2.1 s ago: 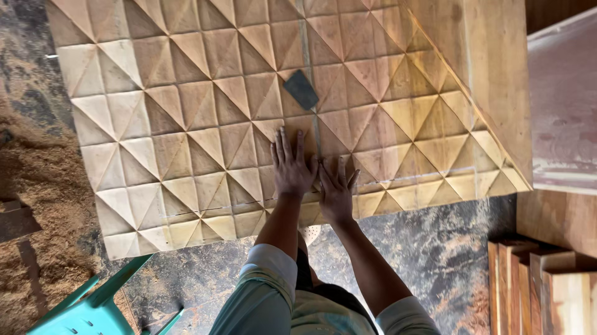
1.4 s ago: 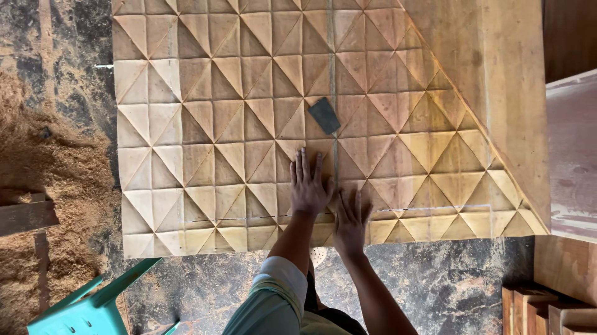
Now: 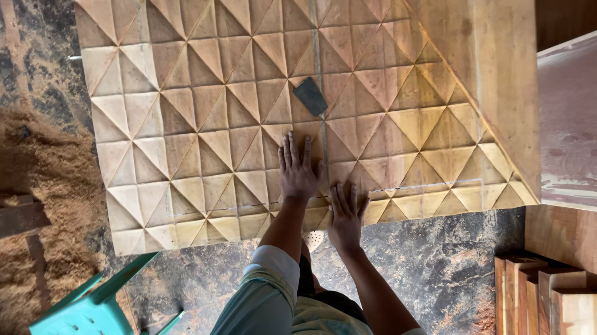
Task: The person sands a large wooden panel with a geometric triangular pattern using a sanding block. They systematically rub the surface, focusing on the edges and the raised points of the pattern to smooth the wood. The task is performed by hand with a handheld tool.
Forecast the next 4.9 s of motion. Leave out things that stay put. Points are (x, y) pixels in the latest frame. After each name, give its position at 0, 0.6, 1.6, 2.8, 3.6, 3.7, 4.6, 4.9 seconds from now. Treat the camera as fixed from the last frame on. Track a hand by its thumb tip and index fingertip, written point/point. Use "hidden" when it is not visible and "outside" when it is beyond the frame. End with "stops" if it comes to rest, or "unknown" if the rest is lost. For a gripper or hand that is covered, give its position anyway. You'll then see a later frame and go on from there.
small sandpaper piece: (341, 189) (341, 173) (340, 187) (341, 174) (341, 173) (340, 180) (340, 184) (338, 169)

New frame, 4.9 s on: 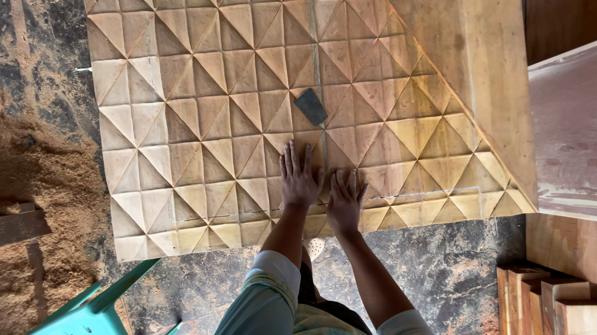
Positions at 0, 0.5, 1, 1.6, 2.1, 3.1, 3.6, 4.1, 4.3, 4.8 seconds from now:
small sandpaper piece: (341, 176) (341, 181) (342, 185) (344, 189) (342, 192) (338, 194) (338, 203) (339, 203) (342, 183) (343, 196)
right hand: (334, 194)/(334, 179) (333, 202)/(333, 185) (333, 203)/(333, 186) (335, 204)/(335, 187) (332, 208)/(332, 190) (329, 210)/(332, 191) (328, 216)/(332, 196) (328, 218)/(330, 197) (333, 205)/(334, 186) (334, 212)/(335, 192)

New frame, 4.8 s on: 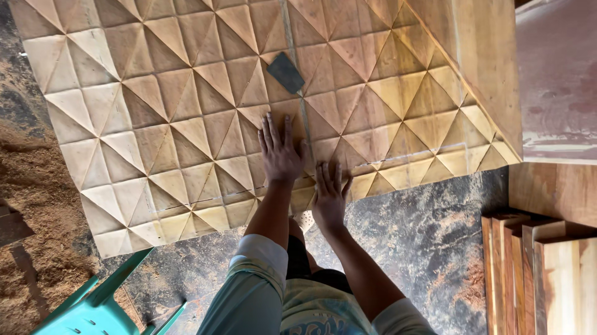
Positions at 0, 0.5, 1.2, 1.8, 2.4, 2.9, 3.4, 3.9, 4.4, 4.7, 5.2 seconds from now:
small sandpaper piece: (328, 167) (332, 166) (333, 165) (335, 156) (334, 152) (330, 164) (332, 160) (336, 150) (329, 162) (329, 154) (323, 155)
right hand: (319, 185)/(320, 164) (321, 177)/(326, 158) (324, 173)/(331, 152) (323, 171)/(332, 152) (318, 170)/(328, 153) (321, 171)/(327, 152) (321, 172)/(327, 153) (322, 169)/(327, 152) (319, 178)/(321, 156) (319, 179)/(319, 158) (313, 176)/(311, 156)

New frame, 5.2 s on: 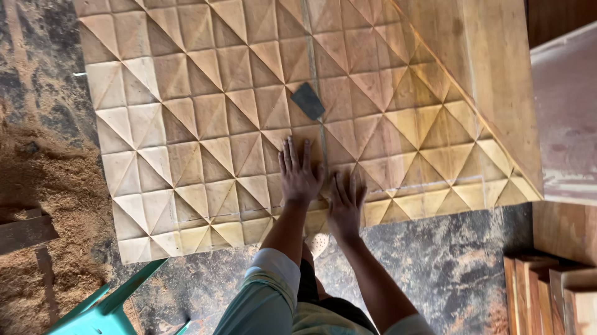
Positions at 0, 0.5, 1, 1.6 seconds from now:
small sandpaper piece: (343, 178) (339, 179) (341, 190) (341, 173)
right hand: (333, 198)/(332, 178) (327, 199)/(330, 181) (322, 205)/(331, 185) (317, 196)/(331, 174)

